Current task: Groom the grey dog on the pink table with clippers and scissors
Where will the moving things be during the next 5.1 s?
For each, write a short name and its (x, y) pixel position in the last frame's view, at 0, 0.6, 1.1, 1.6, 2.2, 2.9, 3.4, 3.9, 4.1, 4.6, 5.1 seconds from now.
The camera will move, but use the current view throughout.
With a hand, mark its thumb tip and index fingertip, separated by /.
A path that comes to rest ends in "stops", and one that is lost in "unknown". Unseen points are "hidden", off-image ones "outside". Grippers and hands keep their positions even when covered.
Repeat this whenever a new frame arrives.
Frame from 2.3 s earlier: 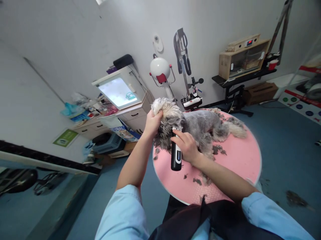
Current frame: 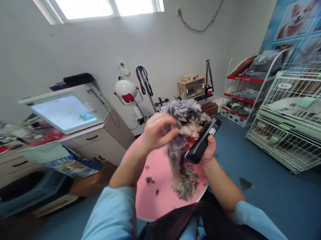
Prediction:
black and white hair clippers: (203, 141) (211, 123) (202, 116) (196, 109) (198, 114) (206, 105) (198, 113) (193, 113) (198, 114) (199, 118) (196, 138)
small grey dog: (182, 137) (180, 132) (176, 129) (173, 129) (170, 127) (168, 125) (169, 126) (168, 128) (170, 129) (172, 129) (175, 128)
left hand: (178, 128)/(174, 127) (199, 100)/(190, 101) (193, 92)/(186, 96) (193, 90)/(185, 94) (173, 112)/(168, 107) (173, 112)/(172, 113) (177, 112)/(177, 111) (178, 114)/(180, 112) (180, 115)/(181, 113) stops
right hand: (209, 134)/(197, 135) (203, 126)/(206, 124) (184, 118)/(194, 109) (179, 116)/(188, 108) (181, 119)/(190, 113) (194, 108)/(203, 106) (181, 115)/(194, 107) (180, 118)/(186, 116) (182, 118)/(190, 115) (181, 120)/(192, 116) (181, 135)/(196, 129)

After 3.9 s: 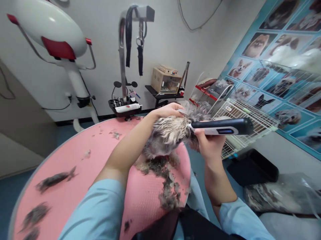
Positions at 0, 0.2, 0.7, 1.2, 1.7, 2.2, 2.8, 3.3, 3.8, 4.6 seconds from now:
black and white hair clippers: (220, 127) (228, 131) (225, 134) (217, 156) (223, 157) (223, 150) (212, 153) (218, 162) (217, 153) (220, 147)
small grey dog: (168, 135) (170, 136) (171, 136) (174, 135) (175, 135) (175, 136) (184, 136) (179, 136) stops
left hand: (184, 119)/(184, 116) (184, 119)/(185, 117) (184, 121)/(184, 118) (182, 120)/(183, 117) (183, 122)/(184, 119) (184, 124)/(184, 120) (189, 121)/(191, 120) (188, 132)/(192, 130) (185, 132)/(187, 133) (185, 134)/(188, 134)
right hand: (197, 128)/(203, 126) (200, 128)/(208, 127) (199, 130)/(210, 128) (199, 151)/(212, 143) (200, 151)/(211, 143) (204, 146)/(212, 139) (191, 152)/(204, 140) (201, 157)/(212, 148) (199, 148)/(209, 140) (202, 144)/(210, 135)

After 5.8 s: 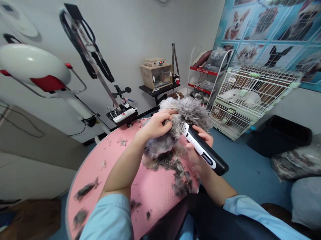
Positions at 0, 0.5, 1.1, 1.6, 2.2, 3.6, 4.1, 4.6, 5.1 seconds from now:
black and white hair clippers: (204, 148) (201, 141) (204, 135) (207, 142) (195, 137) (195, 177) (209, 140) (221, 143) (206, 133)
small grey dog: (171, 128) (170, 128) (170, 129) (173, 129) (170, 128) (172, 128) (174, 126) (172, 126) (164, 130)
left hand: (169, 122)/(171, 125) (170, 123)/(173, 126) (170, 125)/(173, 126) (174, 113)/(173, 108) (179, 104)/(176, 103) (188, 130)/(186, 133) (185, 124)/(179, 121) (201, 92)/(195, 96) (196, 87)/(191, 91)
right hand: (185, 146)/(197, 136) (185, 142)/(196, 130) (188, 136)/(197, 125) (191, 145)/(197, 132) (182, 143)/(185, 128) (195, 165)/(192, 169) (216, 134)/(205, 139) (210, 145)/(212, 133) (188, 137)/(195, 126)

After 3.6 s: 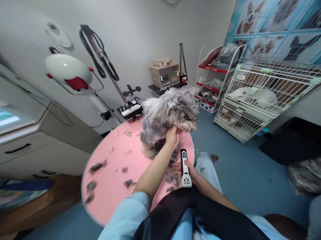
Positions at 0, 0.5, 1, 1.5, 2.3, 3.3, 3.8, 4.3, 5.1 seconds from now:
black and white hair clippers: (185, 169) (195, 133) (201, 135) (187, 125) (179, 131) (187, 122) (179, 122) (175, 119) (167, 140)
small grey dog: (166, 122) (164, 119) (160, 118) (155, 122) (153, 121) (160, 123) (158, 121) stops
left hand: (179, 124)/(179, 127) (173, 118)/(169, 115) (186, 88)/(181, 92) (183, 84)/(178, 87) (176, 80)/(170, 83) (169, 77)/(159, 84) (166, 72)/(156, 80) (161, 73)/(153, 81) (154, 67)/(142, 77)
right hand: (186, 158)/(184, 162) (200, 127)/(192, 133) (190, 136)/(195, 126) (173, 129)/(178, 118) (170, 134)/(176, 125) (173, 120)/(183, 113) (167, 121)/(175, 113) (163, 122)/(168, 112) (164, 129)/(161, 127)

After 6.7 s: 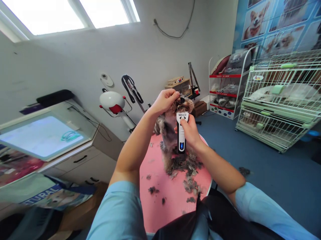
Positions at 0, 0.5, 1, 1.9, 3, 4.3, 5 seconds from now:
black and white hair clippers: (182, 132) (184, 132) (183, 139) (182, 136) (193, 142) (243, 195) (264, 205)
left hand: (182, 93)/(175, 101) (183, 94)/(176, 102) (184, 95)/(177, 102) (186, 96)/(178, 103) (182, 104)/(174, 109) (177, 120)/(174, 122) (172, 124)/(170, 120)
right hand: (179, 119)/(183, 118) (182, 117)/(185, 116) (181, 122)/(184, 122) (182, 118)/(186, 118) (195, 126)/(194, 127) (234, 186)/(233, 183) (255, 194)/(254, 193)

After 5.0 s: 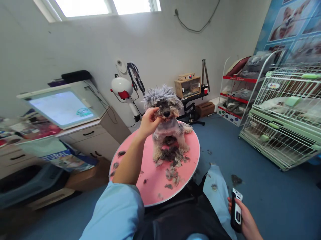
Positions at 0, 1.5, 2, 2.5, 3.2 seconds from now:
small grey dog: (167, 125) (169, 127) (167, 128) (160, 137) (160, 137)
left hand: (161, 114)/(161, 111) (179, 102)/(174, 99) (167, 108)/(165, 110) (152, 135)/(153, 134) (162, 137)/(156, 127)

